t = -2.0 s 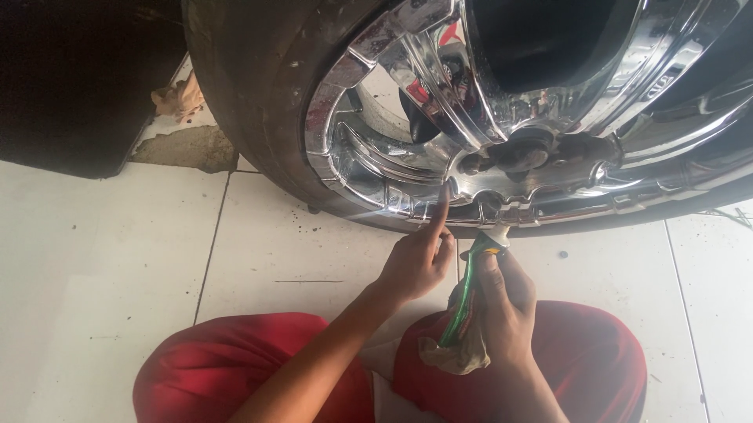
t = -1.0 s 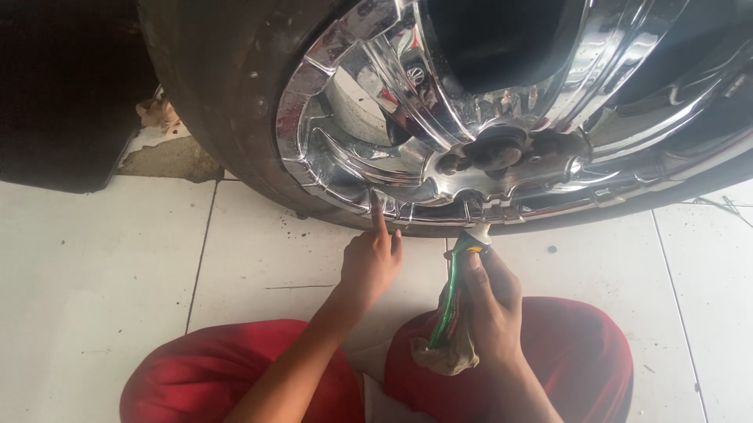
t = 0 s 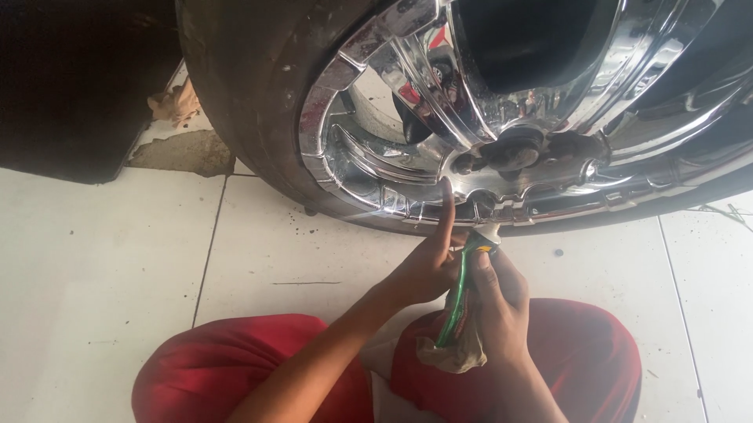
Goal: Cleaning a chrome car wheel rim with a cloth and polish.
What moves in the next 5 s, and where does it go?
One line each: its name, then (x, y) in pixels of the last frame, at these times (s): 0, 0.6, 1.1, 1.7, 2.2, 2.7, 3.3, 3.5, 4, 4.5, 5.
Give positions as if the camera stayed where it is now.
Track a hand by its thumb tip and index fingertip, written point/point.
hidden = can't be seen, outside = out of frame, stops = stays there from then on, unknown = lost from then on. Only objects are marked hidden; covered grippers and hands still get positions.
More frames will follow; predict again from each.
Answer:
green polish tube: (462, 286) (466, 284) (468, 287) (468, 285) (469, 284) (466, 282) (481, 276) stops
beige polishing cloth: (454, 349) (457, 349) (460, 349) (462, 348) (465, 350) (460, 350) (473, 346) stops
left hand: (477, 255)/(437, 179) (418, 230)/(394, 194) (417, 230)/(389, 192) (391, 240)/(380, 191) (387, 245)/(392, 195) (383, 241)/(393, 196) (393, 244)/(408, 206) (390, 243)/(406, 203) (382, 241)/(374, 193) (437, 242)/(414, 197) (465, 256)/(441, 187)
right hand: (485, 257)/(462, 244) (487, 255)/(465, 251) (490, 255)/(467, 246) (489, 255)/(464, 246) (490, 258)/(465, 253) (486, 255)/(460, 251) (503, 249)/(475, 245) (507, 251)/(480, 250) stops

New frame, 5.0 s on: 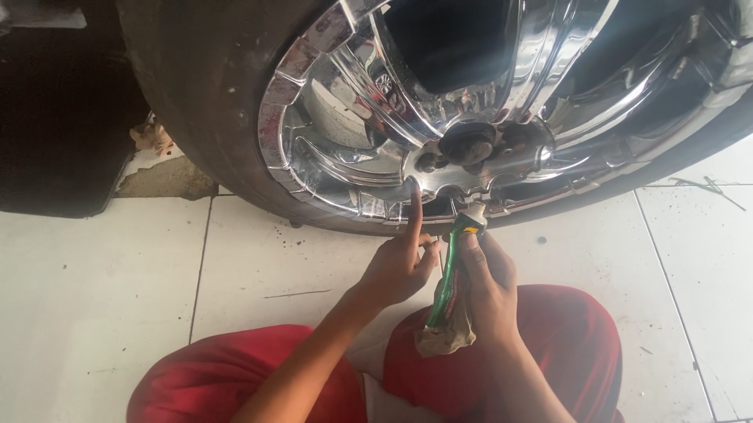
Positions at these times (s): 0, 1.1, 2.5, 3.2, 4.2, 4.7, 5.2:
green polish tube: (453, 264) (404, 269) (222, 215) (230, 217) (360, 287) (369, 290) (378, 293)
beige polishing cloth: (448, 334) (419, 334) (418, 190) (403, 188) (404, 189) (376, 184) (411, 218)
left hand: (437, 248)/(407, 184) (393, 264)/(409, 245) (226, 197)/(231, 173) (234, 196)/(238, 175) (368, 289)/(366, 233) (388, 231)/(369, 191) (402, 221)/(402, 212)
right hand: (473, 239)/(452, 239) (424, 256)/(419, 261) (421, 223)/(414, 203) (404, 208)/(394, 189) (409, 225)/(395, 196) (401, 235)/(384, 205) (481, 273)/(478, 242)

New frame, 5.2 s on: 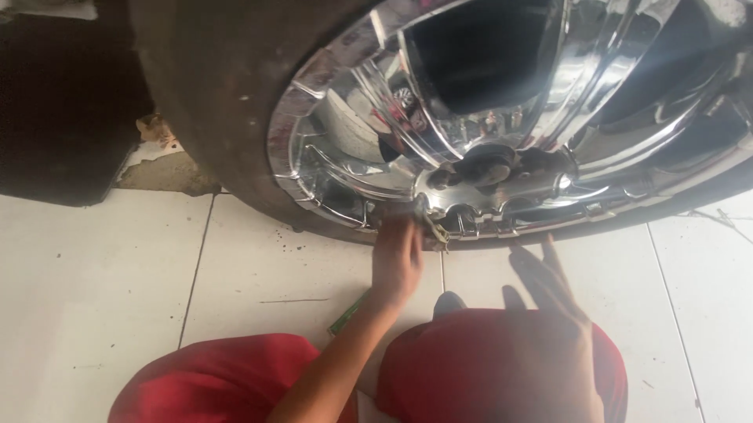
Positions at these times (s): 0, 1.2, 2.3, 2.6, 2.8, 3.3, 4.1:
beige polishing cloth: (428, 228) (389, 211) (396, 229) (412, 233) (404, 222) (407, 206) (410, 209)
left hand: (418, 230)/(418, 221) (394, 216)/(387, 188) (399, 235)/(386, 204) (405, 233)/(407, 204) (409, 235)/(411, 215) (423, 242)/(420, 207) (425, 237)/(426, 209)
right hand: (504, 295)/(504, 263) (537, 271)/(537, 243) (517, 293)/(520, 256) (506, 292)/(509, 251) (496, 291)/(492, 268) (485, 291)/(485, 257) (476, 296)/(482, 249)

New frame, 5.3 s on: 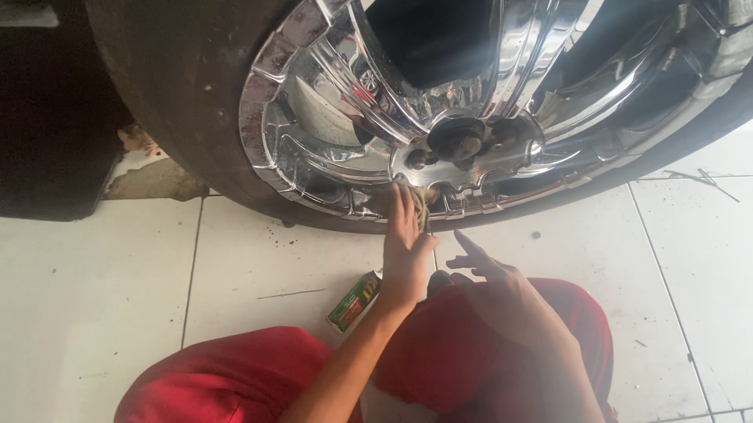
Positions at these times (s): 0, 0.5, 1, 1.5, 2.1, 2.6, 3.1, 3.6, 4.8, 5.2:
left hand: (434, 239)/(393, 182) (386, 217)/(380, 180) (381, 232)/(368, 184) (398, 220)/(383, 173) (404, 227)/(391, 168) (394, 212)/(383, 170) (423, 230)/(390, 170) (424, 223)/(380, 179) (407, 223)/(371, 170) (421, 228)/(392, 192)
right hand: (455, 282)/(459, 224) (454, 284)/(458, 226) (466, 289)/(451, 250) (453, 289)/(452, 232) (435, 287)/(438, 231) (435, 286)/(431, 234) (432, 284)/(434, 224) (433, 281)/(435, 223) (431, 287)/(428, 232) (431, 285)/(422, 234)

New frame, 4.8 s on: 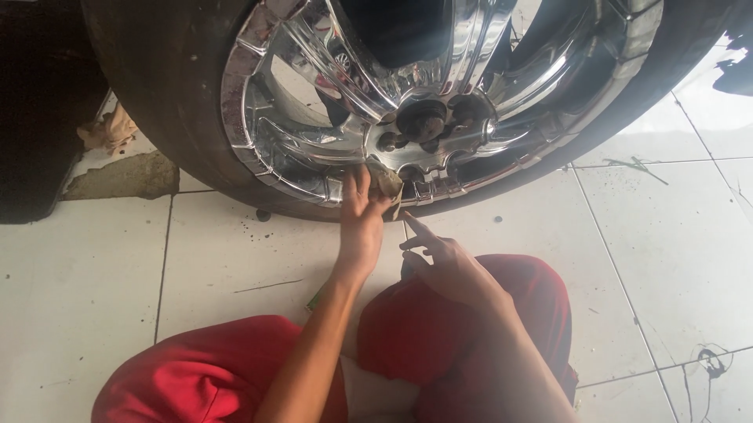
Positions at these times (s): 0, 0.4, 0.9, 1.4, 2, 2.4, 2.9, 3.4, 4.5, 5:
beige polishing cloth: (385, 186) (385, 190) (363, 205) (379, 210) (336, 213) (346, 217) (338, 216) (317, 196) (318, 191) (316, 202)
left hand: (386, 201)/(351, 157) (399, 210)/(371, 177) (385, 219)/(348, 185) (376, 233)/(374, 187) (323, 224)/(329, 188) (338, 219)/(341, 187) (328, 208)/(333, 184) (310, 204)/(314, 177) (316, 209)/(320, 182) (301, 198)/(299, 162)
right hand: (411, 260)/(406, 210) (411, 257)/(401, 213) (408, 256)/(397, 222) (417, 265)/(412, 220) (419, 262)/(414, 216) (416, 264)/(413, 217) (418, 269)/(413, 225) (418, 265)/(412, 221) (418, 268)/(408, 227) (420, 267)/(413, 229)

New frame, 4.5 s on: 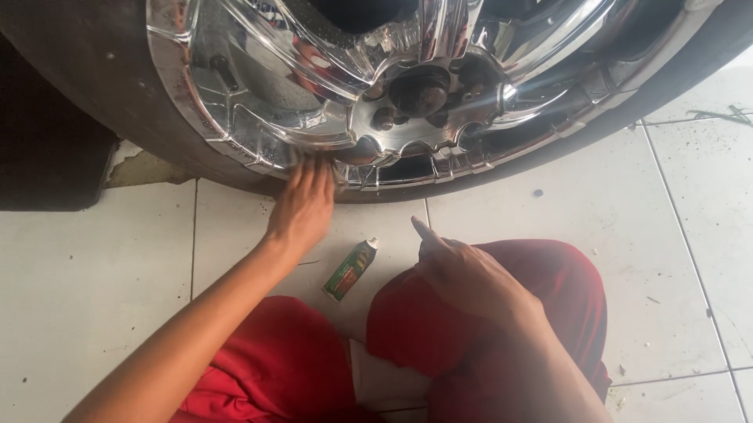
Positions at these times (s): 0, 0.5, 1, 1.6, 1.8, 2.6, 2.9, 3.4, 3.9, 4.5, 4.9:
beige polishing cloth: (322, 172) (317, 186) (356, 173) (381, 178) (380, 181) (375, 170) (375, 174) (361, 173) (367, 167) (378, 162) (367, 160)
left hand: (321, 192)/(324, 161) (300, 183)/(295, 142) (352, 208)/(355, 181) (380, 204)/(379, 169) (378, 205)/(375, 171) (386, 191)/(372, 151) (381, 190)/(376, 147) (336, 172)/(310, 145) (346, 180)/(344, 158) (367, 185)/(356, 148) (366, 178)/(340, 150)
right hand: (423, 263)/(416, 214) (425, 263)/(421, 217) (425, 260)/(420, 213) (421, 254)/(418, 233) (419, 235)/(422, 241) (383, 168)/(379, 161) (383, 185)/(392, 155) (356, 173)/(374, 153) (359, 164)/(397, 147) (369, 157)/(385, 158) (359, 156)/(407, 138)

